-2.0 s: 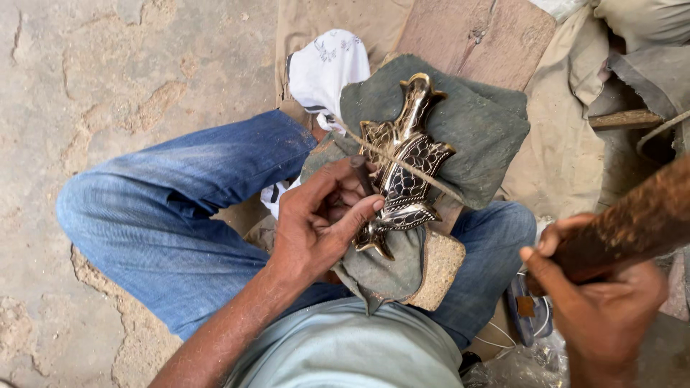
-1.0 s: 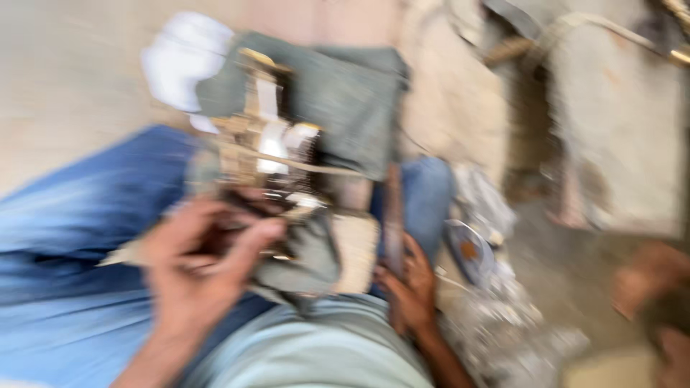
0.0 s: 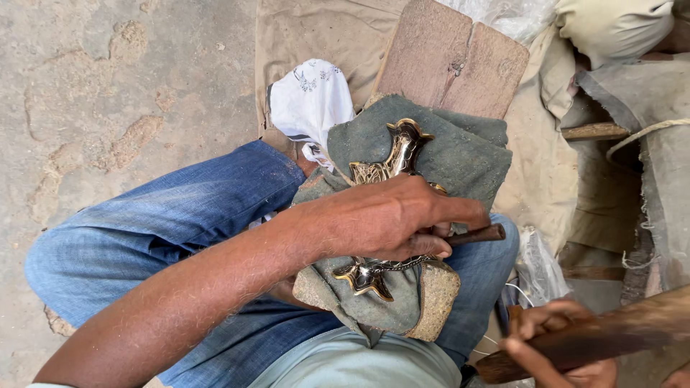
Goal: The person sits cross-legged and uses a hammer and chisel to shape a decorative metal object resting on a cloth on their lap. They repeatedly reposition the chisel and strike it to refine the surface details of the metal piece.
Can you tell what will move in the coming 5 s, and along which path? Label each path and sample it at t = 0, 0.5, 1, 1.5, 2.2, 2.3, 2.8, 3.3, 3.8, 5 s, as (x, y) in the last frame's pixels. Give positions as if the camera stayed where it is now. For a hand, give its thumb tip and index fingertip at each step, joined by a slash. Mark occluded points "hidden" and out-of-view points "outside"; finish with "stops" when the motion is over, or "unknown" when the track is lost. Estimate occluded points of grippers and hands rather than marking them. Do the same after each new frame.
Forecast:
dark metal chisel: (466, 236) (471, 245) (465, 237) (468, 239) (462, 249) (464, 245) (462, 242) (459, 245) (447, 245) (439, 243)
flat wooden mallet stick: (598, 336) (656, 334) (666, 315) (668, 319) (669, 304) (579, 267) (647, 287) (593, 273) (590, 268) (603, 272)
left hand: (451, 261)/(488, 224) (454, 262)/(499, 229) (447, 259)/(496, 225) (452, 259)/(496, 226) (441, 262)/(491, 237) (442, 260)/(492, 236) (438, 260)/(488, 232) (440, 262)/(493, 233) (428, 260)/(474, 235) (421, 255)/(459, 229)
right hand: (519, 346)/(547, 320) (599, 331)/(614, 315) (587, 318)/(600, 314) (586, 321)/(607, 316) (580, 296)/(599, 281) (574, 292)/(594, 274) (563, 286)/(581, 279) (560, 293)/(576, 286) (561, 287)/(578, 281) (547, 283)/(560, 278)

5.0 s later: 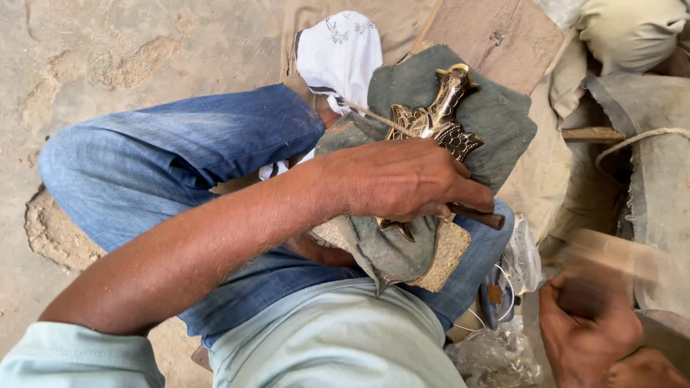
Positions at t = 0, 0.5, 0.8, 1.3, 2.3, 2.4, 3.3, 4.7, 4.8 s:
dark metal chisel: (471, 214) (460, 213) (462, 209) (452, 206) (450, 208) (448, 200) (445, 205) (397, 159) (400, 160)
flat wooden mallet stick: (601, 275) (562, 262) (621, 280) (619, 279) (610, 272) (621, 263) (645, 305) (525, 147) (517, 161)
left hand: (450, 224)/(493, 203) (444, 224)/(485, 201) (445, 219)/(488, 200) (432, 210)/(470, 196) (428, 215)/(462, 196) (427, 212)/(460, 189) (423, 212)/(453, 194) (398, 189)/(392, 147) (399, 189)/(394, 148)
right hand: (545, 280)/(559, 276) (552, 280)/(569, 278) (539, 272)/(563, 261) (557, 275)/(574, 258) (563, 277)/(589, 271) (563, 280)/(584, 268) (566, 277)/(588, 265) (552, 230)/(562, 214) (552, 230)/(562, 216)

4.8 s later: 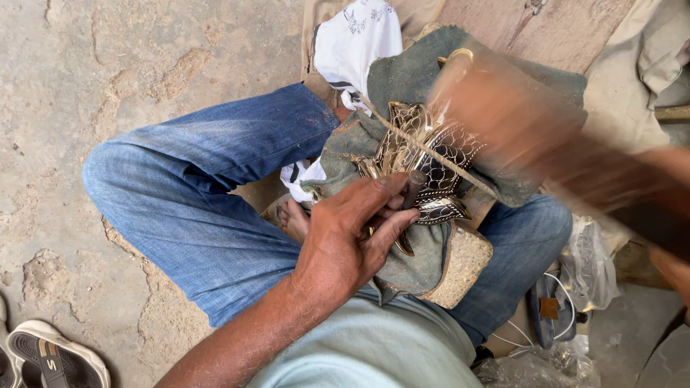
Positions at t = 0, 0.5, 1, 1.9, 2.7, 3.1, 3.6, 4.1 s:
flat wooden mallet stick: (577, 162) (679, 103) (650, 97) (586, 130) (582, 163) (665, 69) (599, 174) (615, 131)
right hand: (621, 245)/(635, 227) (629, 238)/(641, 232) (633, 233)/(644, 240) (646, 213)/(646, 211) (658, 207)/(661, 203) (665, 208)/(668, 201) (677, 209)/(681, 200) (671, 209)/(676, 190)

